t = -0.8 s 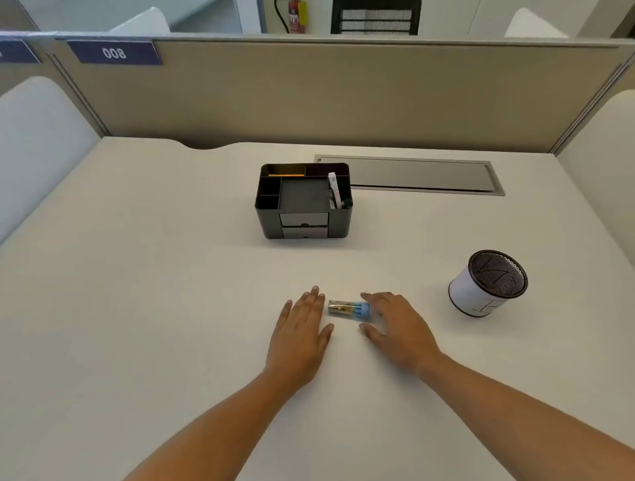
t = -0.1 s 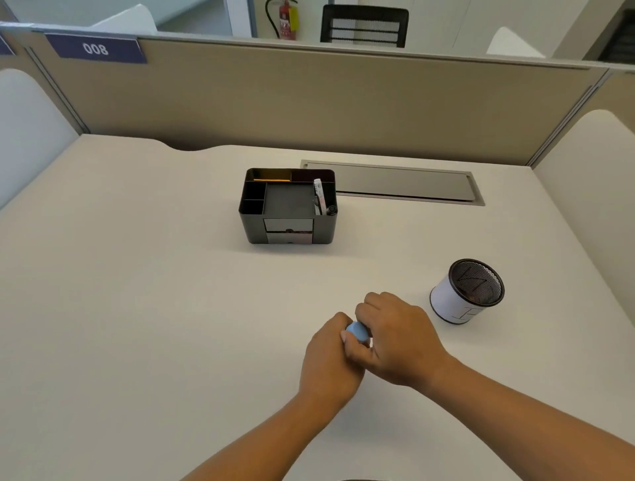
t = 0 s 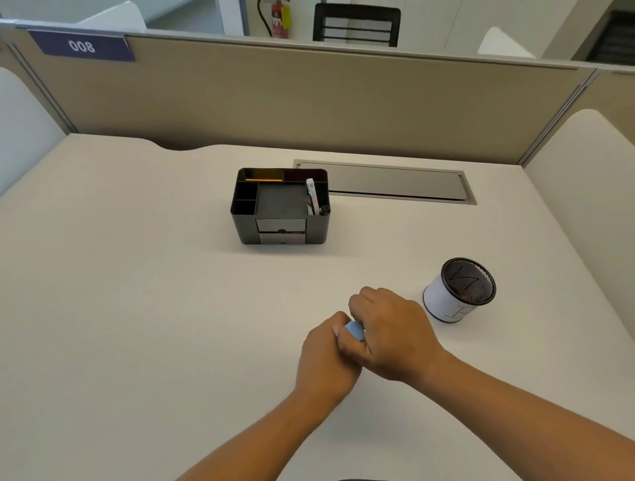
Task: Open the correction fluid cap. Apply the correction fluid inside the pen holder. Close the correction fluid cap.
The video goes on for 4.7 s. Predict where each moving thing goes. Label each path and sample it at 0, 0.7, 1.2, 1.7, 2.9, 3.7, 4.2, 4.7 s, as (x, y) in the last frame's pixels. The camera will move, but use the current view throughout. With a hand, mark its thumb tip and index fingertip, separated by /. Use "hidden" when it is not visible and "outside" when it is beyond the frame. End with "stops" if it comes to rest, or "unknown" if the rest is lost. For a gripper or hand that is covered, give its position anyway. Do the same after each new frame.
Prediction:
small clear correction fluid bottle: hidden hidden (360, 314) (374, 307) (429, 276) (321, 340) (314, 340) (317, 332)
small blue bottle cap: (354, 329) (363, 333) (391, 307) (410, 373) (416, 345) (350, 334) (340, 336) (342, 328)
left hand: (359, 339)/(356, 341) (382, 343)/(379, 341) (368, 327)/(363, 314) (387, 315)/(382, 288) (445, 285)/(447, 265) (336, 349)/(329, 332) (325, 348)/(325, 329) (328, 340)/(327, 319)
right hand: (338, 325)/(367, 328) (345, 326)/(370, 326) (387, 282)/(405, 304) (395, 368)/(418, 377) (401, 344)/(409, 343) (349, 348)/(344, 327) (337, 344)/(334, 334) (337, 336)/(336, 326)

